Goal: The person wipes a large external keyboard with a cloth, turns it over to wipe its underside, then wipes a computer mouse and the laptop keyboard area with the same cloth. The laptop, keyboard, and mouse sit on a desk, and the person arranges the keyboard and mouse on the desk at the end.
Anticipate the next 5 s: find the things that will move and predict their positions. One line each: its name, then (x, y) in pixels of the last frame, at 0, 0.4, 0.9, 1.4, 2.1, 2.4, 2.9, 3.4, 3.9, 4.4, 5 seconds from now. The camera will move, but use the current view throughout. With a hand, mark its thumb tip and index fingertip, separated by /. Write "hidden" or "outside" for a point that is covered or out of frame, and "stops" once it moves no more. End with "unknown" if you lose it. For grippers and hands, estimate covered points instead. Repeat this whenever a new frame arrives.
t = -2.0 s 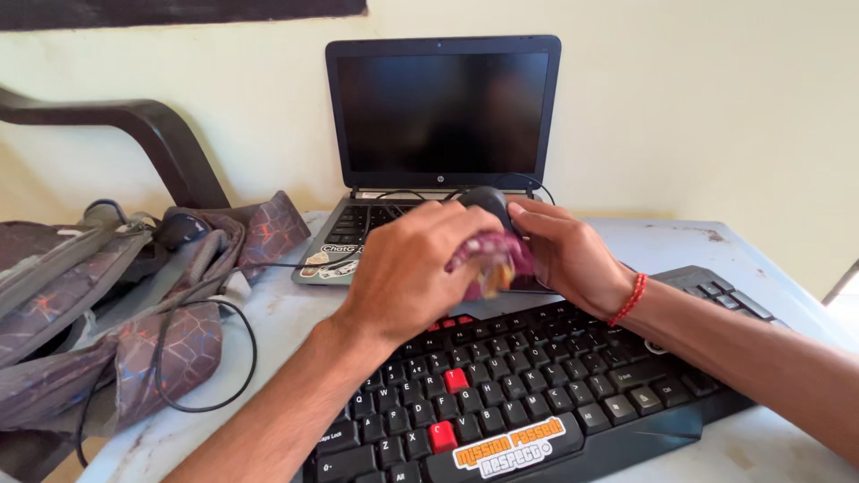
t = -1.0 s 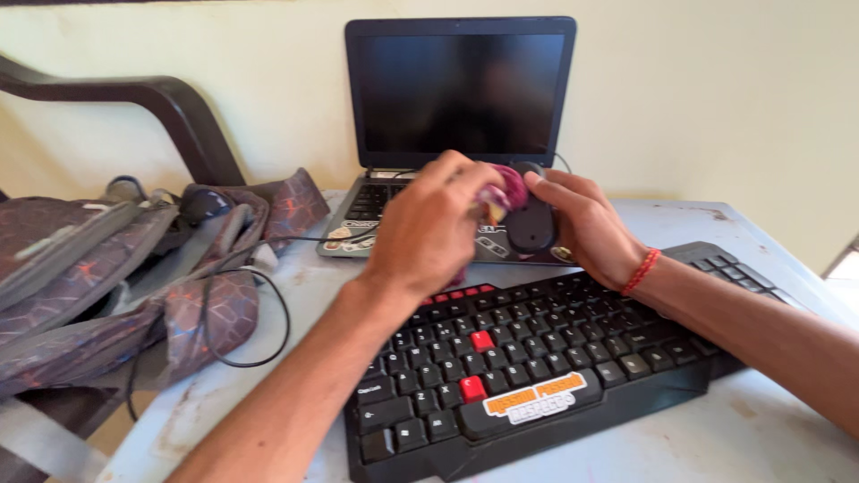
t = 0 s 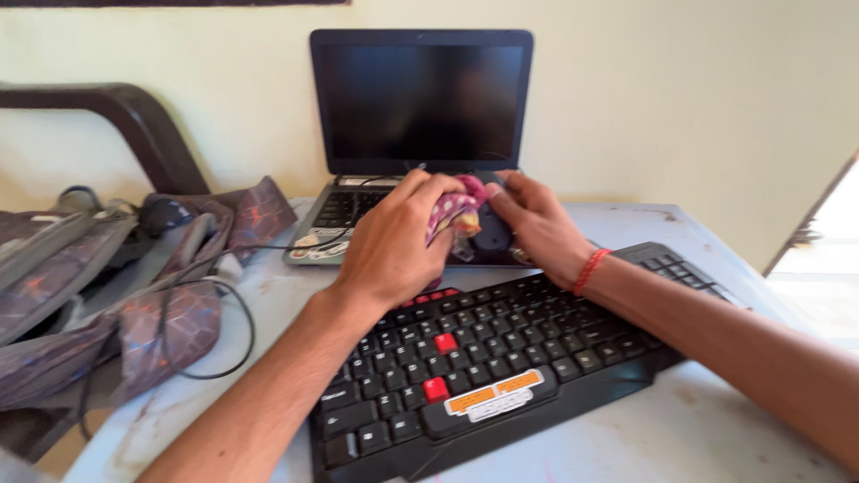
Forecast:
pink patterned cloth: (456, 211) (475, 242) (446, 206) (471, 251) (444, 220) (452, 231) (454, 228) (467, 246) (453, 212) (441, 217) (443, 228)
black wired computer mouse: (491, 221) (486, 199) (484, 218) (483, 206) (482, 219) (483, 227) (489, 231) (485, 218) (482, 216) (478, 176) (487, 191)
left hand: (469, 227)/(463, 193) (471, 262)/(492, 238) (456, 223)/(460, 197) (473, 272)/(489, 261) (455, 226)/(460, 211) (462, 241)/(469, 226) (465, 240)/(467, 229) (485, 262)/(484, 235) (490, 263)/(465, 188) (455, 200)/(452, 172) (459, 202)/(455, 168)
right hand: (492, 190)/(476, 193) (490, 183)/(486, 200) (491, 185)/(481, 201) (503, 190)/(478, 180) (495, 198)/(467, 188) (488, 203)/(462, 192) (486, 202)/(464, 196) (486, 202)/(464, 195) (510, 210)/(465, 186) (483, 209)/(497, 164) (479, 226)/(509, 183)

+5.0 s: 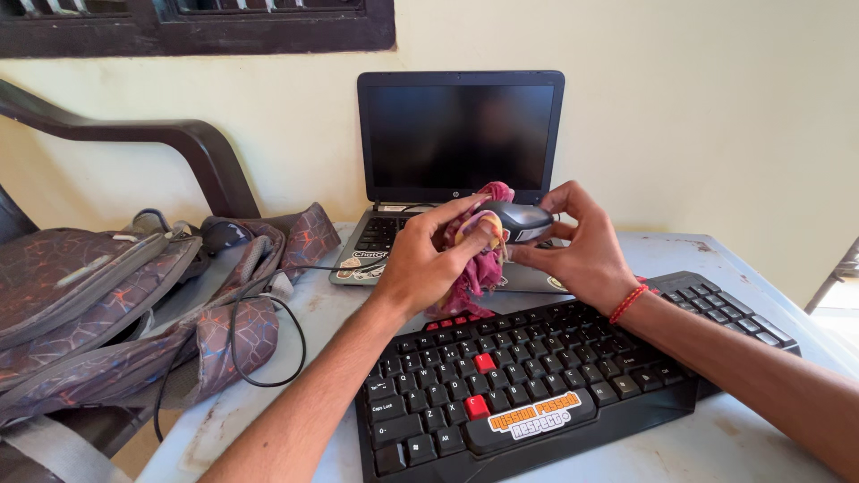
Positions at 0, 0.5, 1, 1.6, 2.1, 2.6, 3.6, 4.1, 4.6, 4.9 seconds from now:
pink patterned cloth: (476, 255) (481, 273) (464, 272) (466, 275) (457, 287) (455, 289) (448, 284) (461, 269) (432, 287) (441, 283)
black wired computer mouse: (518, 221) (492, 241) (509, 240) (516, 251) (507, 268) (501, 266) (493, 261) (526, 253) (544, 245) (537, 241)
left hand: (492, 231)/(488, 200) (510, 259)/(493, 238) (480, 247)/(499, 223) (498, 260)/(468, 245) (482, 281)/(484, 250) (486, 291)/(490, 248) (469, 286)/(465, 247) (458, 254)/(468, 236) (455, 225)/(435, 249) (483, 234)/(474, 222)
right hand: (509, 253)/(538, 213) (503, 269)/(509, 224) (507, 268)/(505, 214) (498, 275)/(507, 236) (498, 294)/(500, 251) (500, 292)/(502, 246) (506, 284)/(490, 234) (514, 253)/(512, 198) (524, 248)/(521, 207) (523, 257)/(513, 222)

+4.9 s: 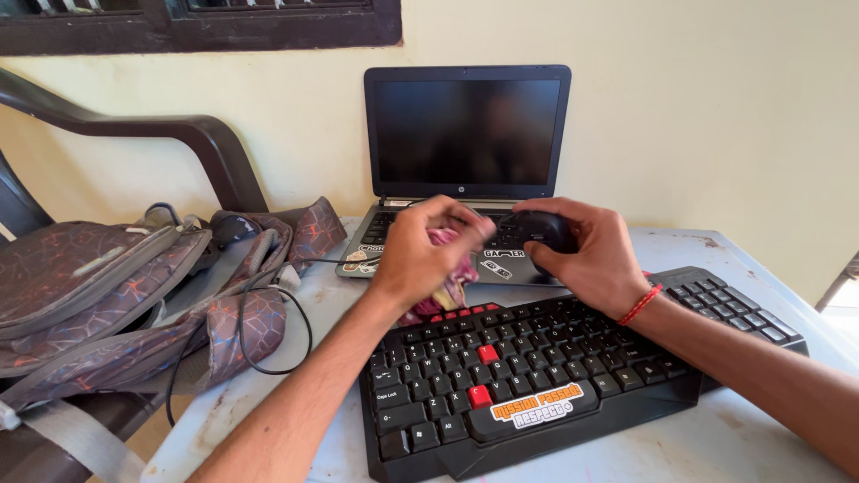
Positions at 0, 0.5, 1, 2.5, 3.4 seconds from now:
pink patterned cloth: (447, 275) (429, 254) (415, 273) (392, 245) (423, 287)
black wired computer mouse: (542, 233) (546, 240) (548, 233) (619, 214) (645, 248)
left hand: (489, 226)/(480, 214) (411, 192)/(439, 181) (430, 189)/(426, 230) (359, 156)/(363, 181) (440, 198)/(459, 213)
right hand: (529, 250)/(519, 214) (533, 250)/(519, 210) (538, 243)/(527, 202) (616, 225)/(621, 217) (531, 232)/(521, 207)

